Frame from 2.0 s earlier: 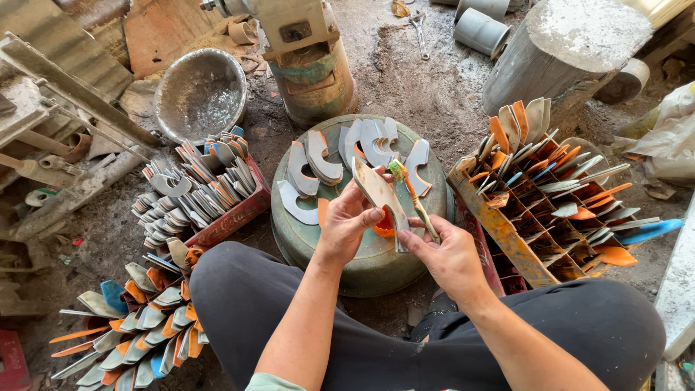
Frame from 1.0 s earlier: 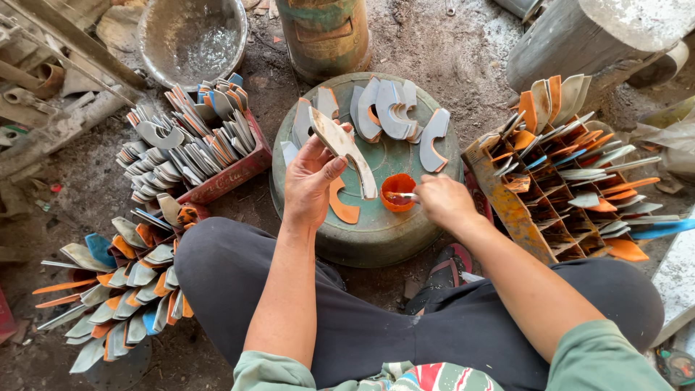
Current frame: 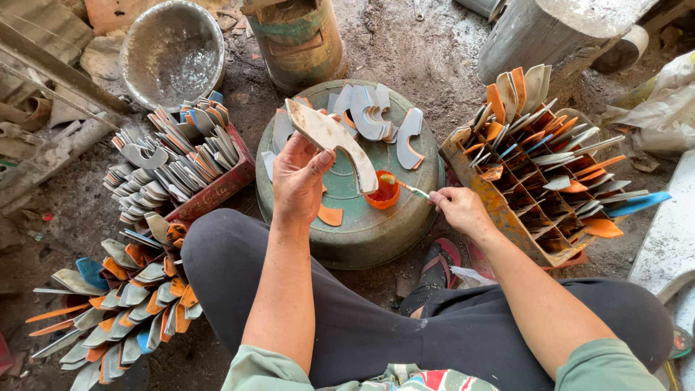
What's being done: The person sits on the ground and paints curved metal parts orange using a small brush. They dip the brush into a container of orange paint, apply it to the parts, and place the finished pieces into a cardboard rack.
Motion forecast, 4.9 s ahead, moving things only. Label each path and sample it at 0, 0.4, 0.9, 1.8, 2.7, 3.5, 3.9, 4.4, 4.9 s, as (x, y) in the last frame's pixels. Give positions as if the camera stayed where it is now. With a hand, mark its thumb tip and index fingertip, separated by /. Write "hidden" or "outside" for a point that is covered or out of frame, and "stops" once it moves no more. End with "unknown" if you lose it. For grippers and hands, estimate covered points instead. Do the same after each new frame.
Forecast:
paint-stained toothbrush: (418, 192) (425, 191) (415, 194) (412, 196) (420, 177) (410, 183) (410, 188) (417, 171) (396, 161)
stained off-white curved piece: (338, 137) (308, 116) (328, 135) (327, 145) (322, 144) (315, 137) (313, 141) (321, 150) (357, 188)
left hand: (332, 156)/(321, 116) (298, 143)/(289, 95) (327, 157)/(316, 112) (314, 160)/(321, 122) (308, 158)/(317, 119) (299, 154)/(304, 116) (297, 153)/(305, 119) (298, 158)/(314, 130) (333, 186)/(359, 163)
right hand: (433, 195)/(433, 202) (437, 198)/(441, 202) (425, 201)/(431, 205) (423, 201)/(426, 205) (433, 181)/(428, 191) (428, 186)/(420, 187) (419, 193)/(422, 198) (437, 175)/(421, 193) (409, 170)/(407, 171)

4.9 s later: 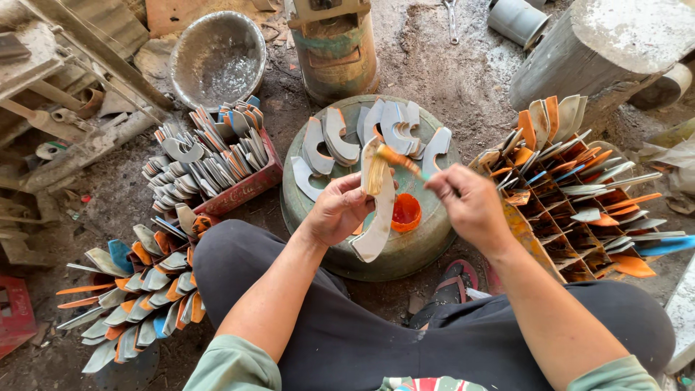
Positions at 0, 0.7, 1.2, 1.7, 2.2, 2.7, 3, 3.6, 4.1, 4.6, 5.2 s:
paint-stained toothbrush: (421, 174) (413, 198) (429, 165) (425, 208) (430, 193) (433, 184) (418, 209) (434, 176) (422, 205) (428, 197) (420, 215)
stained off-white curved piece: (381, 195) (378, 189) (388, 199) (378, 187) (377, 187) (379, 186) (366, 164) (386, 187) (377, 179) (376, 175) (366, 160)
left hand: (360, 191)/(385, 172) (356, 187)/(381, 164) (368, 200)/(392, 179) (353, 184)/(380, 164) (355, 182)/(379, 164) (352, 181)/(379, 159) (340, 168)/(363, 142) (363, 187)/(387, 168) (352, 181)/(378, 157) (360, 181)/(379, 152) (341, 167)/(361, 133)
right hand: (434, 183)/(431, 184) (423, 203)/(426, 197) (435, 173)/(439, 172) (435, 213)/(437, 203) (440, 196)/(445, 190) (441, 190)/(445, 186) (428, 213)/(432, 206) (445, 184)/(446, 176) (430, 209)/(432, 199) (438, 201)/(443, 197) (428, 218)/(431, 217)

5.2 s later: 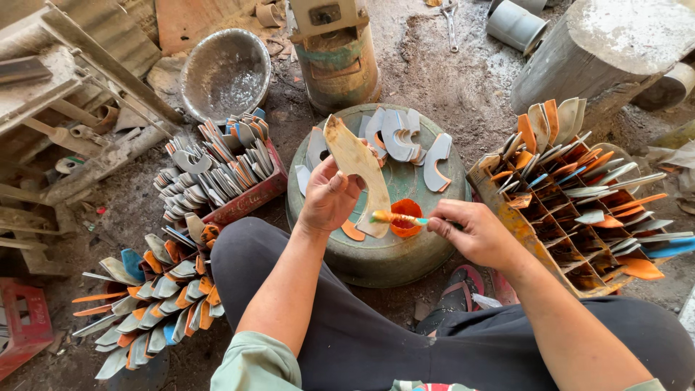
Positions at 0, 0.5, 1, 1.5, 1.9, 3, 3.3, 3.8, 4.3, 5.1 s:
paint-stained toothbrush: (420, 222) (410, 233) (423, 208) (427, 197) (408, 229) (412, 220) (413, 235) (424, 219) (438, 193) (450, 163)
stained off-white curved piece: (365, 168) (356, 163) (349, 158) (349, 159) (351, 159) (348, 160) (347, 164) (360, 173) (377, 195) (394, 218)
left hand: (340, 176)/(360, 143) (331, 171)/(345, 136) (322, 170)/(335, 134) (321, 171)/(337, 134) (325, 170)/(336, 133) (322, 173)/(338, 136) (314, 176)/(337, 139) (330, 180)/(362, 151) (350, 194)/(382, 163) (368, 215)/(406, 197)
right hand: (428, 225)/(432, 223) (422, 237)/(425, 232) (432, 215)/(435, 211) (437, 204)/(442, 202) (422, 234)/(425, 231) (421, 225)/(429, 223) (427, 237)/(433, 234) (438, 221)/(443, 217) (451, 198)/(457, 196) (463, 170)/(467, 169)

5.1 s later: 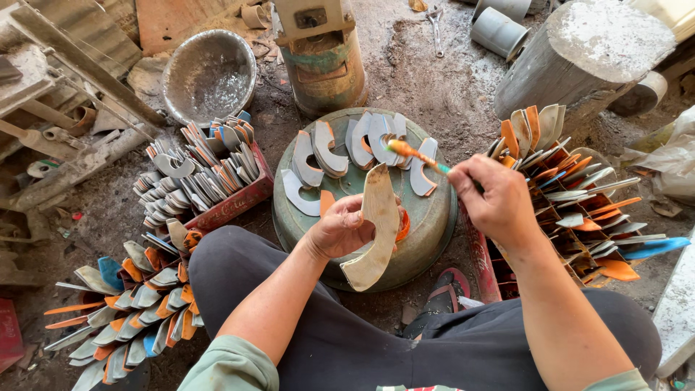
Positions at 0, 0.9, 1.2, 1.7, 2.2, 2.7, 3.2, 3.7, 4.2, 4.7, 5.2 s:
paint-stained toothbrush: (438, 166) (563, 208) (681, 221) outside outside (682, 221) (680, 231) (658, 232) (635, 235) (642, 229) (629, 228)
stained off-white curved piece: (382, 220) (531, 227) (636, 247) (694, 231) (674, 226) (648, 235) (652, 243) (641, 241) (619, 248) hidden hidden
left hand: (357, 217)/(395, 200) (514, 247)/(536, 206) (605, 262)/(638, 224) (607, 228)/(639, 191) (603, 221)/(631, 220) (561, 209)/(578, 191) (557, 233)/(560, 226) (553, 257)/(559, 254) (570, 285)/(572, 279) (576, 278)/(579, 269) (575, 292)/(579, 270)
right hand: (450, 173)/(454, 172) (551, 237)/(557, 233) (664, 251)/(673, 258) outside outside (670, 243)/(677, 254) (667, 250)/(671, 261) (648, 251)/(652, 263) (628, 252)/(636, 264) (635, 246)/(640, 257) (626, 245)/(637, 256)

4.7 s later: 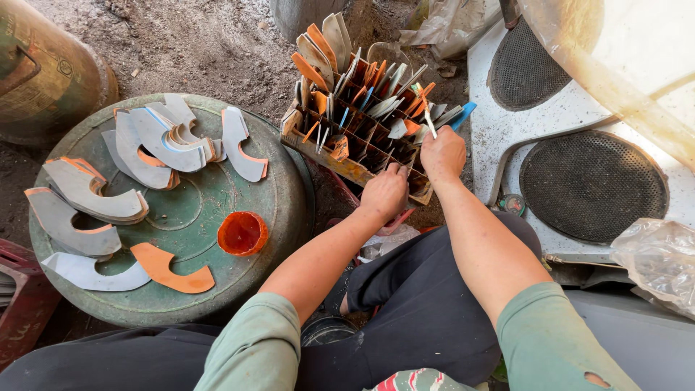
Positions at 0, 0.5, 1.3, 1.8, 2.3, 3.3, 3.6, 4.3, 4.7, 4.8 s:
paint-stained toothbrush: (427, 113) (419, 116) (424, 111) (423, 108) (424, 106) (435, 99) (444, 103) (413, 114) (430, 108) (432, 106)
stained off-white curved piece: hidden hidden hidden hidden hidden (429, 123) (427, 129) (412, 134) (417, 133) (420, 131)
left hand: (403, 183)/(402, 173) (407, 195)/(402, 172) (417, 160)/(412, 146) (408, 148)/(411, 141) (410, 154)/(397, 131) (414, 179)/(407, 157) (430, 167)/(419, 148) (417, 159)/(423, 142) (420, 161)/(420, 143) (425, 165)/(424, 143)
right hand: (428, 131)/(435, 138) (423, 133)/(433, 137) (425, 129)/(433, 133) (423, 125)/(431, 134) (423, 123)/(430, 131) (433, 119)/(440, 130) (440, 124)/(445, 134) (414, 130)/(423, 139) (424, 127)/(430, 137) (429, 124)/(435, 134)

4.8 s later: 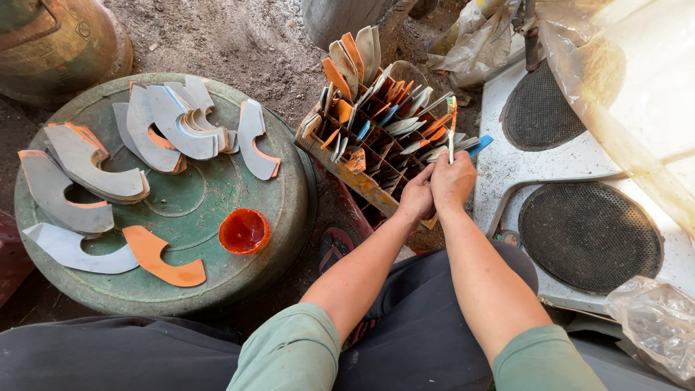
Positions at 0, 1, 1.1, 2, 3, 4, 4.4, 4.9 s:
paint-stained toothbrush: (452, 131) (441, 144) (440, 144) (429, 147) (434, 147) (447, 140) stops
left hand: (435, 187)/(436, 166) (422, 182)/(426, 171) (421, 186)/(428, 183) (418, 169)/(417, 155) (425, 169)/(430, 156) (418, 179)/(410, 149) (417, 177)/(412, 153) (418, 179)/(413, 154)
right hand: (446, 149)/(450, 160) (433, 162)/(437, 172) (431, 159)/(437, 167) (422, 158)/(430, 161) (435, 161)/(432, 160) (441, 148)/(442, 157) (442, 146)/(437, 157) (442, 143)/(437, 150)

